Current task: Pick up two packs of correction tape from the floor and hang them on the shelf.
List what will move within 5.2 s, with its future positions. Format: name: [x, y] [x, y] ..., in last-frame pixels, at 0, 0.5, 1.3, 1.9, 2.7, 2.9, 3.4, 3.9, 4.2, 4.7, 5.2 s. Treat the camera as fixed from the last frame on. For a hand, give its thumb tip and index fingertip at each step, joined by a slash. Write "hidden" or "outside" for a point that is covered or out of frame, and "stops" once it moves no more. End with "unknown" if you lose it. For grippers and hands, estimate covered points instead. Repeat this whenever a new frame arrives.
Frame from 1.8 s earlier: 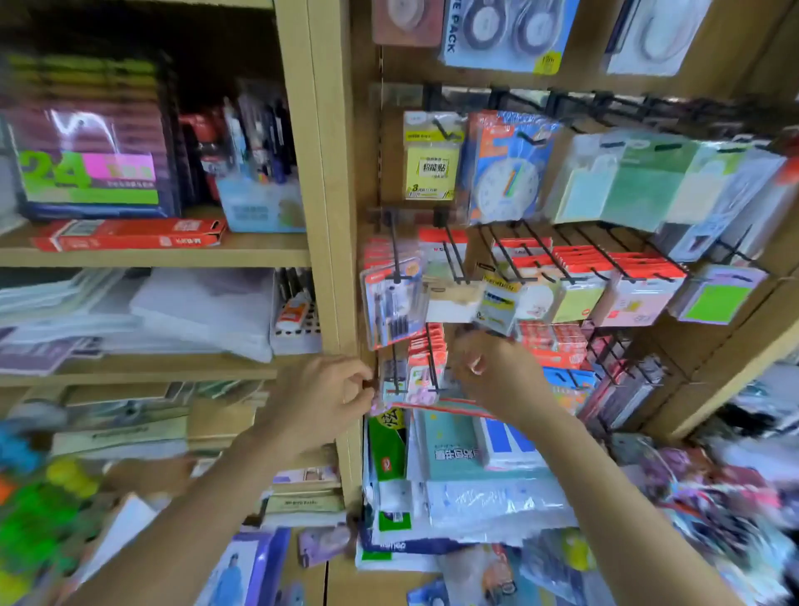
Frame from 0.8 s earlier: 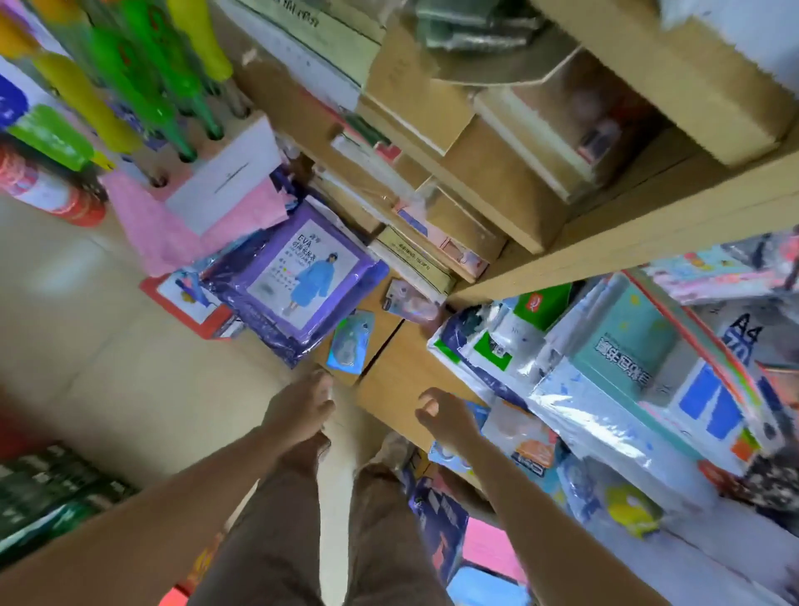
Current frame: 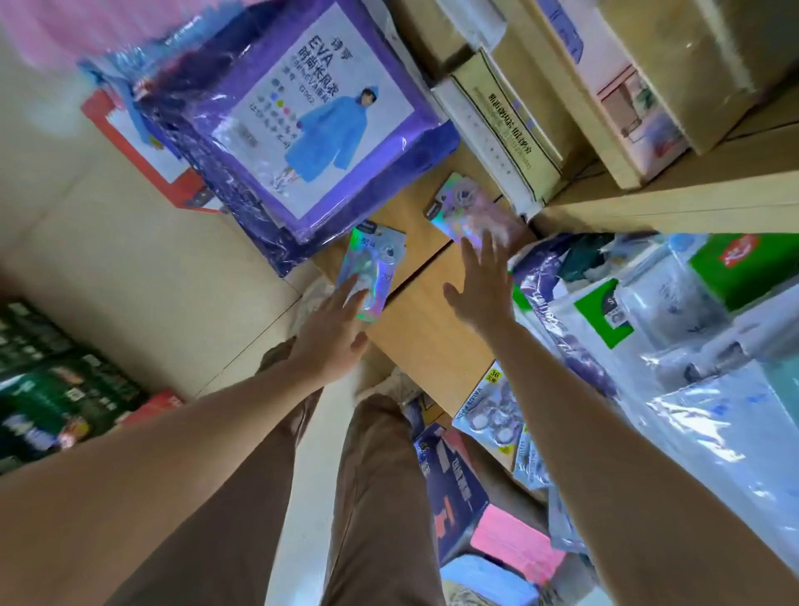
teal holographic correction tape pack: [371, 267] [366, 268] [345, 282] hidden hidden hidden hidden hidden hidden hidden hidden
pink holographic correction tape pack: [474, 215] [439, 248] [436, 294] [735, 479] hidden hidden hidden hidden hidden hidden hidden
left hand: [362, 335]/[364, 290] [373, 295]/[345, 298] [337, 309]/[317, 309] unknown
right hand: [447, 286]/[467, 240] [433, 285]/[475, 254] [436, 324]/[452, 312] [797, 595]/outside unknown

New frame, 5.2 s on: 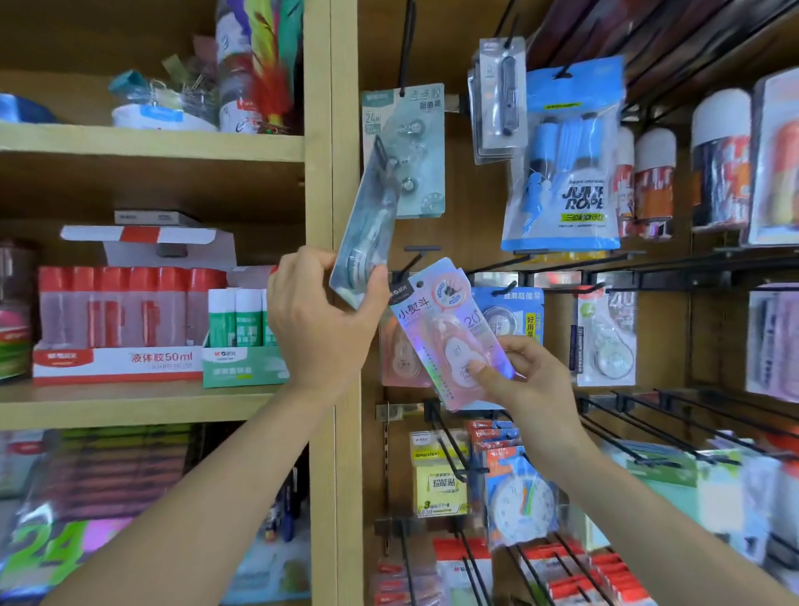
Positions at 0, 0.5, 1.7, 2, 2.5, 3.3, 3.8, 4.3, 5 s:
teal holographic correction tape pack: [366, 225] [361, 224] [425, 214] [473, 223] [467, 345] [429, 341] [410, 341] [404, 335] [418, 351]
pink holographic correction tape pack: [451, 335] [449, 339] [413, 350] [413, 350] [413, 350] [413, 350] hidden hidden hidden
left hand: [378, 263]/[341, 275] [377, 262]/[336, 273] [391, 271]/[353, 270] [399, 273]/[363, 230] [361, 315]/[346, 239] [358, 317]/[349, 248] [359, 318]/[349, 251] [360, 320]/[351, 256] [369, 364]/[370, 310]
right hand: [472, 368]/[485, 351] [475, 351]/[486, 334] [421, 272]/[430, 251] [466, 274]/[469, 258] [488, 365]/[496, 350] [449, 365]/[456, 347] [420, 385]/[425, 331] [409, 383]/[404, 325] [474, 443]/[460, 413]

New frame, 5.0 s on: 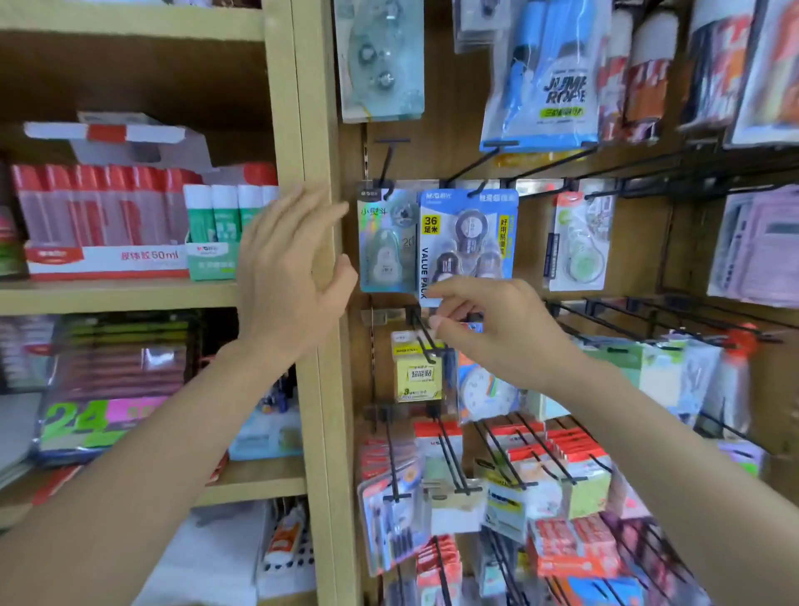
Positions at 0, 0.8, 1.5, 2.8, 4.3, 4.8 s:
left hand: [341, 253]/[340, 202] outside outside outside outside outside
right hand: [436, 320]/[426, 299] outside outside outside outside outside

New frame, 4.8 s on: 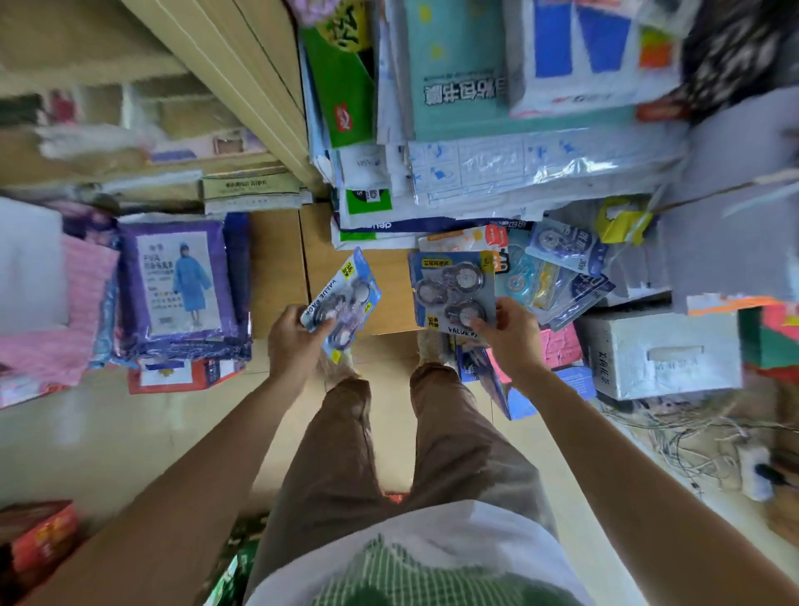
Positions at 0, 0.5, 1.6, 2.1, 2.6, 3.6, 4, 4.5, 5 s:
blue correction tape value pack: [341, 304] [181, 171] hidden hidden hidden hidden hidden hidden hidden
blue correction tape value pack: [452, 294] [439, 136] hidden hidden hidden hidden hidden hidden hidden
left hand: [336, 318]/[319, 322] [151, 222]/[114, 170] unknown
right hand: [467, 318]/[481, 322] [486, 238]/[508, 229] unknown

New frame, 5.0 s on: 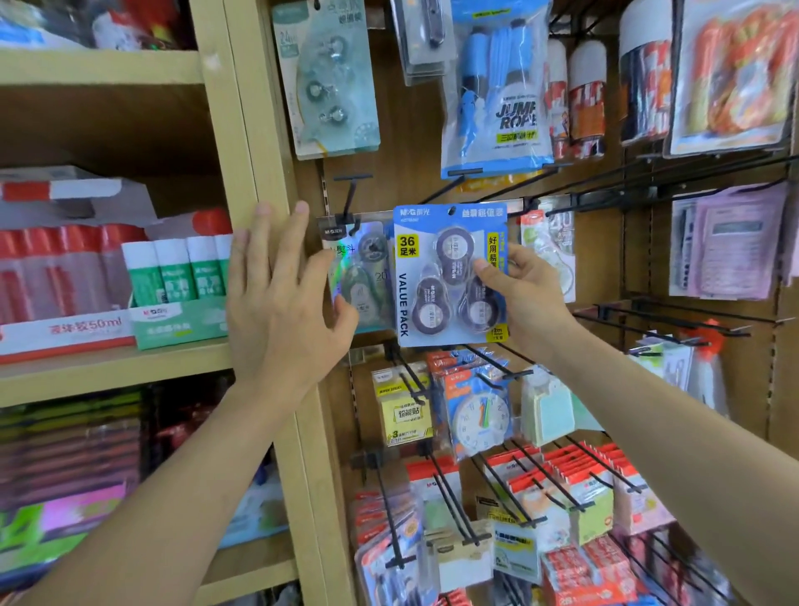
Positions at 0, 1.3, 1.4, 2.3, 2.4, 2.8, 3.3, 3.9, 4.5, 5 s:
left hand: [332, 288]/[318, 254] [421, 506]/[420, 486] [432, 583]/[429, 561] outside outside outside outside outside outside outside
right hand: [476, 265]/[477, 253] [531, 476]/[519, 448] [561, 549]/[549, 521] outside outside outside outside outside outside outside

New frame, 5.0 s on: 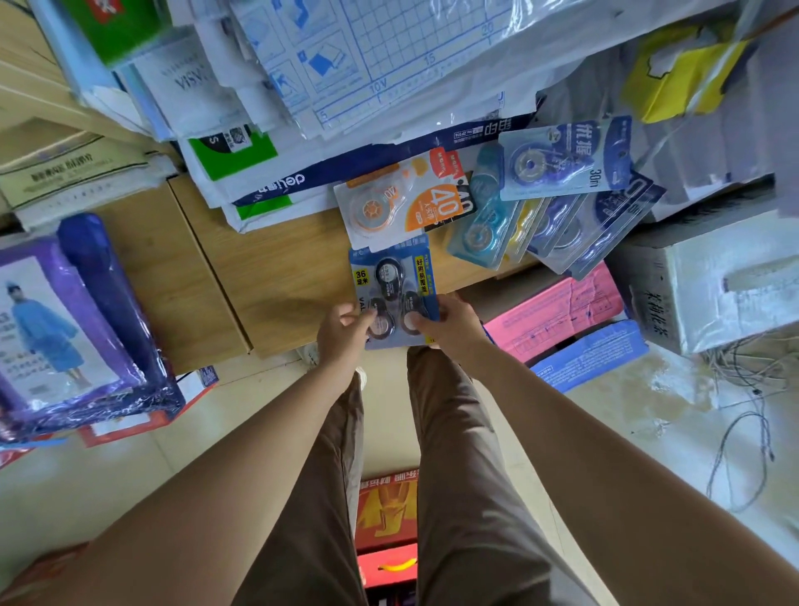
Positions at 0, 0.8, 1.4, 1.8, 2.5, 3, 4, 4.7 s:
blue correction tape value pack: [395, 294] [391, 321] [365, 331] [358, 338] hidden hidden hidden hidden
teal 30m correction tape pack: [483, 215] [478, 212] [479, 255] [486, 277] outside hidden hidden hidden
left hand: [377, 307]/[358, 309] [381, 321]/[374, 312] [364, 331]/[356, 318] [363, 330]/[349, 323] unknown
right hand: [408, 316]/[416, 315] [487, 238]/[521, 252] [474, 293]/[486, 289] [503, 329]/[509, 323] unknown

